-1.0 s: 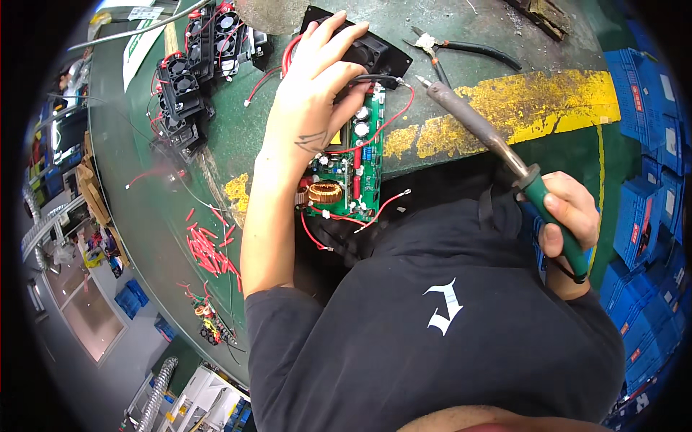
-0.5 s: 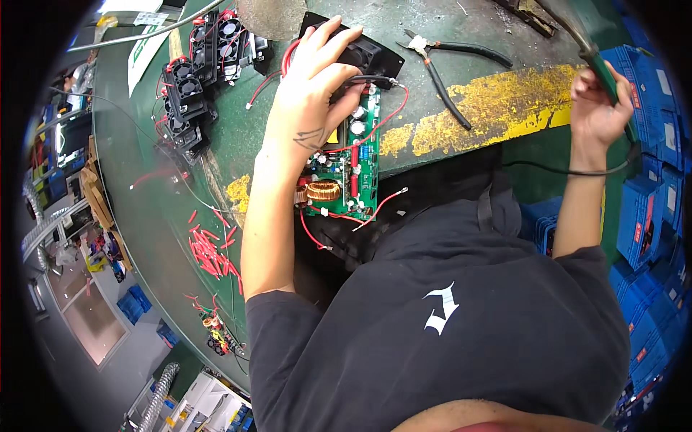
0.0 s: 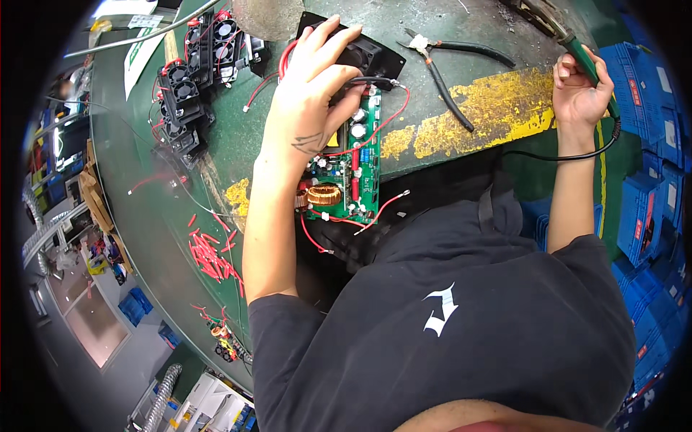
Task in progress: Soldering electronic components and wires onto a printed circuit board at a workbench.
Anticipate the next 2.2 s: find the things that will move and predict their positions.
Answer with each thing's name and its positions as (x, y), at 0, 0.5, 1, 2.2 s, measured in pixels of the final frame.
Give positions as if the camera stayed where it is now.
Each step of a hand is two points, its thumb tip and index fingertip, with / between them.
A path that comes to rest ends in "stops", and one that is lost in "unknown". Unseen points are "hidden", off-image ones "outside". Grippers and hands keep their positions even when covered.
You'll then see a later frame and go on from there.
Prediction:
left hand: (359, 91)/(354, 77) (358, 91)/(355, 76) (359, 89)/(356, 75) (345, 73)/(345, 61)

